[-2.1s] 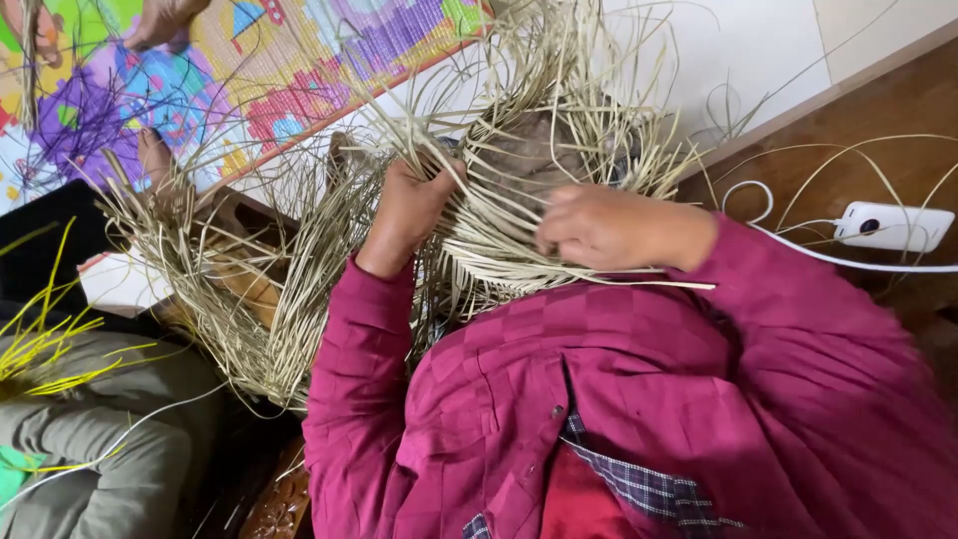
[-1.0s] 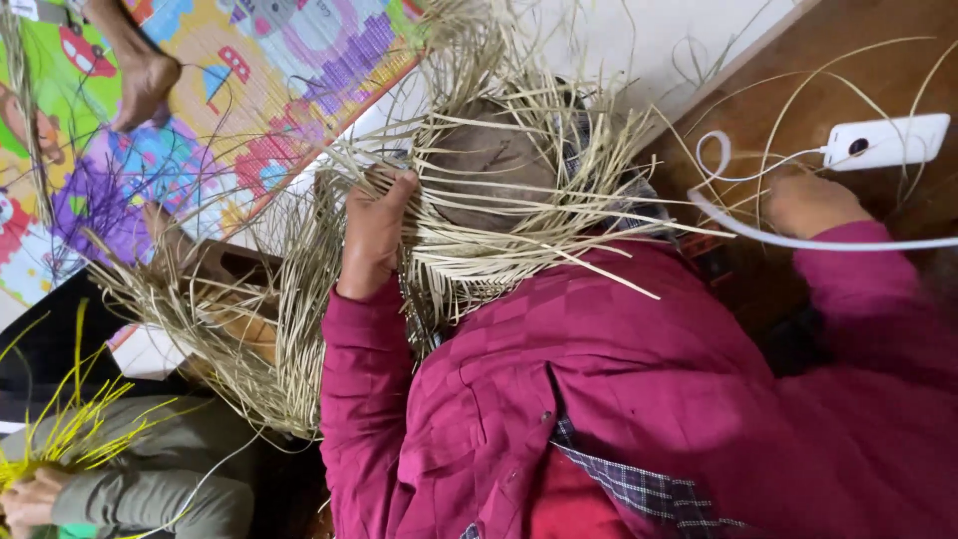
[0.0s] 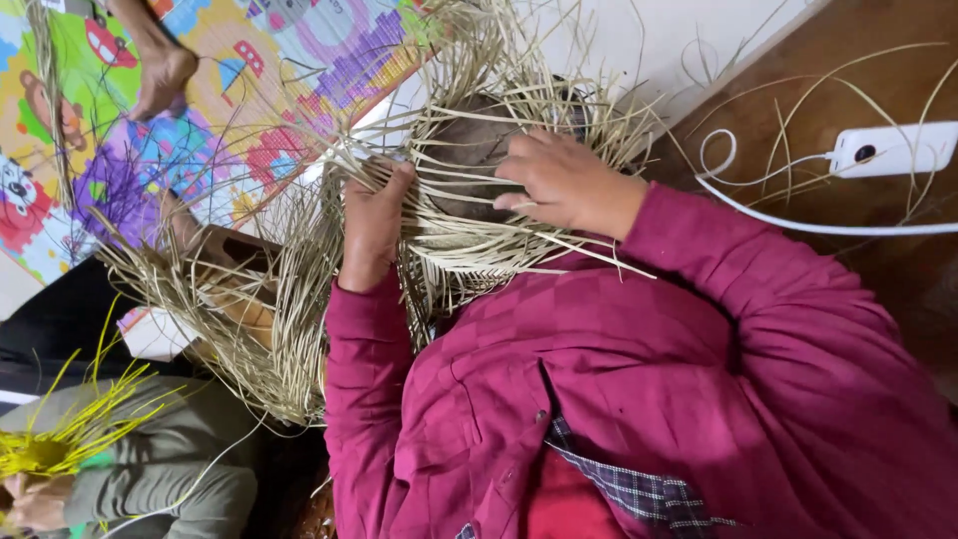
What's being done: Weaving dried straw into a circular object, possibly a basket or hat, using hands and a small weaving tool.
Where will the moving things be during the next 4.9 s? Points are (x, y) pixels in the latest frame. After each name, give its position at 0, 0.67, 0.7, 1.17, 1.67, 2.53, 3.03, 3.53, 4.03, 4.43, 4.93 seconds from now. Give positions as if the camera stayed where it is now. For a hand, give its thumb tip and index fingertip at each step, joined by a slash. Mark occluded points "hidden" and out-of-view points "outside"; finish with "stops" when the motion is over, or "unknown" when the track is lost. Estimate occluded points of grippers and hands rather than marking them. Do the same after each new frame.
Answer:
woven straw piece on round form: (486, 187) (489, 183) (490, 182) (497, 170) (499, 171) (495, 169) (504, 182) (496, 200) (503, 195) (508, 198) (511, 200)
left hand: (406, 158)/(406, 168) (513, 219)/(498, 164) (520, 215)/(508, 162) (506, 195)/(509, 190) (503, 192)/(504, 195) (497, 189)/(495, 203) (524, 212)/(527, 189) (375, 229)/(374, 232) (419, 211)/(428, 216) (426, 203)/(431, 209) (436, 184)/(438, 191)
right hand: (498, 196)/(510, 176) (532, 195)/(518, 185) (540, 197)/(521, 188) (646, 134)/(642, 138) (688, 98)/(684, 98) (745, 48)/(746, 36) (714, 188)/(711, 182) (749, 288)/(750, 285) (546, 216)/(530, 216) (468, 180)/(451, 176) (475, 183)/(458, 165)

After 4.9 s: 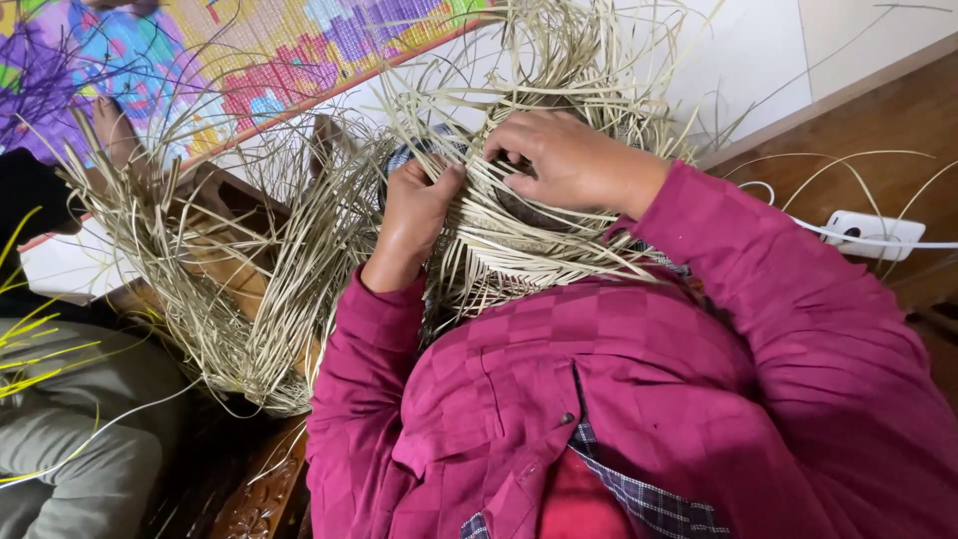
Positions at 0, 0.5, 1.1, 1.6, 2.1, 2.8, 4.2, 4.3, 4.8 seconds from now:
right hand: (510, 177)/(493, 153) (501, 190)/(480, 155) (531, 199)/(494, 125) (532, 192)/(491, 130) (537, 206)/(491, 115) (486, 221)/(465, 155) (468, 169)/(470, 164) (475, 172)/(476, 168) (478, 171)/(469, 176)

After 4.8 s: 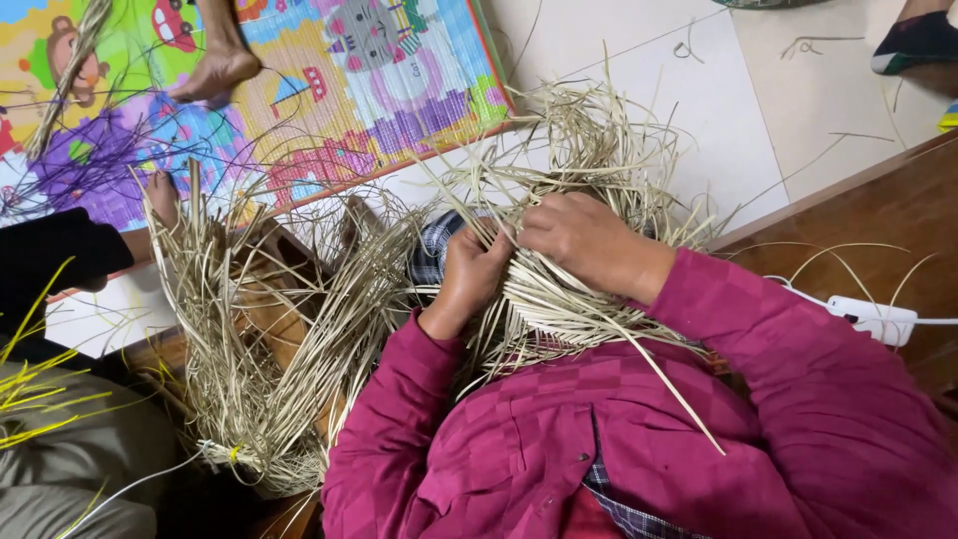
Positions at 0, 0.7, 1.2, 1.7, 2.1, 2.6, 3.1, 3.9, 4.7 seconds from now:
woven straw piece on round form: (576, 262) (576, 264) (575, 263) (576, 261) (576, 264) (575, 251) (561, 261) (557, 261) (565, 260)
left hand: (510, 229)/(513, 237) (525, 230)/(523, 236) (522, 226)/(521, 236) (519, 233)/(517, 229) (525, 231)/(518, 235) (509, 226)/(508, 230) (470, 180)/(468, 190) (481, 241)/(473, 258) (485, 243)/(481, 258)
right hand: (530, 233)/(521, 236) (521, 220)/(522, 219) (540, 237)/(539, 230) (503, 156)/(489, 169) (538, 198)/(528, 203) (564, 290)/(573, 305) (567, 322)/(551, 335) (596, 305)/(571, 319) (541, 278)/(539, 256)

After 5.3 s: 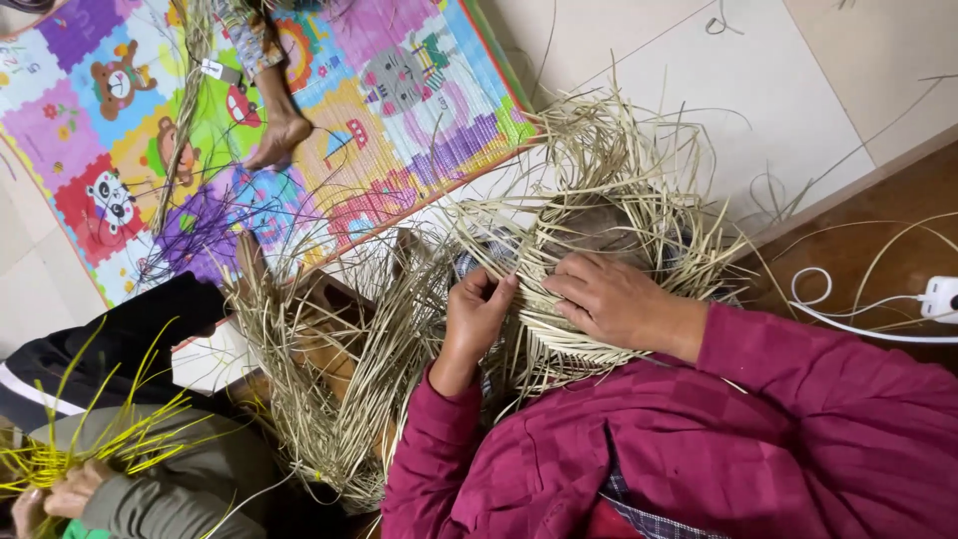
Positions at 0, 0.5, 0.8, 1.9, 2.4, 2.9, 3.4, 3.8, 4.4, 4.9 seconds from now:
right hand: (558, 305)/(549, 284) (556, 286)/(546, 269) (558, 290)/(553, 269) (488, 271)/(470, 210) (541, 275)/(544, 251) (578, 307)/(547, 246) (558, 286)/(525, 253) (519, 275)/(511, 269) (518, 278)/(522, 275) (545, 290)/(538, 288)

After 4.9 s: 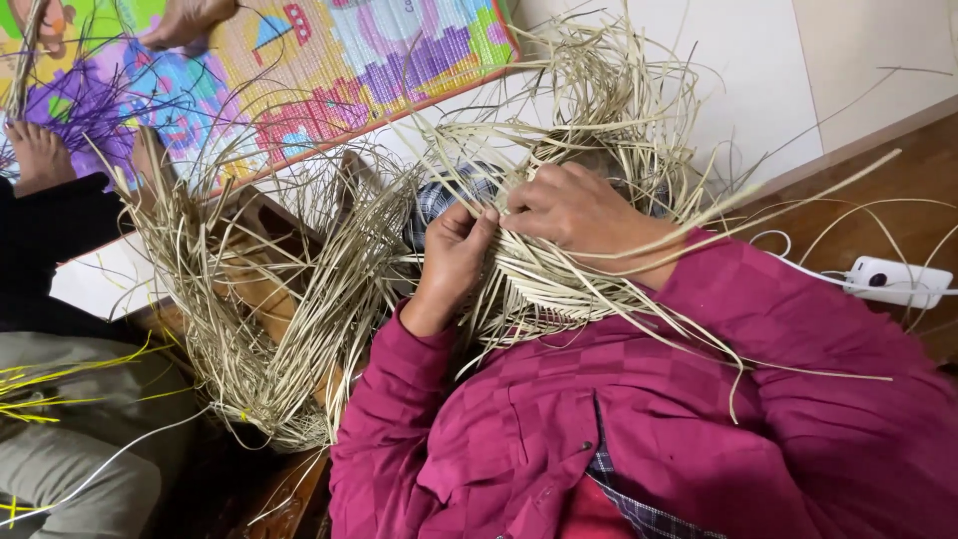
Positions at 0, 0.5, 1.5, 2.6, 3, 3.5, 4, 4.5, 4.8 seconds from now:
right hand: (524, 228)/(516, 225) (507, 213)/(506, 208) (491, 186)/(476, 186) (518, 216)/(518, 214) (514, 217)/(497, 198) (503, 215)/(507, 207) (492, 189)/(487, 190) (503, 196)/(508, 198) (508, 200)/(508, 206)

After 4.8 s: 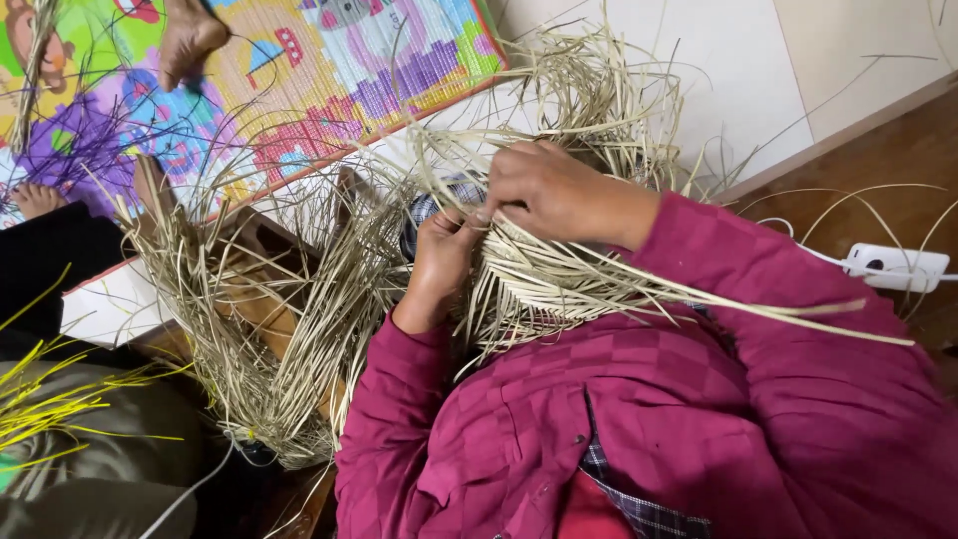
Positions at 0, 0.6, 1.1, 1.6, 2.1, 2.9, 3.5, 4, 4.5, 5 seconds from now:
left hand: (484, 217)/(483, 225) (491, 219)/(492, 218) (498, 214)/(492, 218) (496, 211)/(491, 219) (490, 206)/(489, 211) (455, 188)/(460, 212) (481, 226)/(482, 233) stops
right hand: (500, 205)/(501, 211) (438, 144)/(440, 145) (478, 243)/(494, 212) (579, 228)/(570, 239) (704, 187)/(708, 184) (518, 233)/(520, 222) (517, 224)/(517, 210) (504, 219)/(492, 219) (484, 210)/(479, 210) (503, 226)/(499, 231)

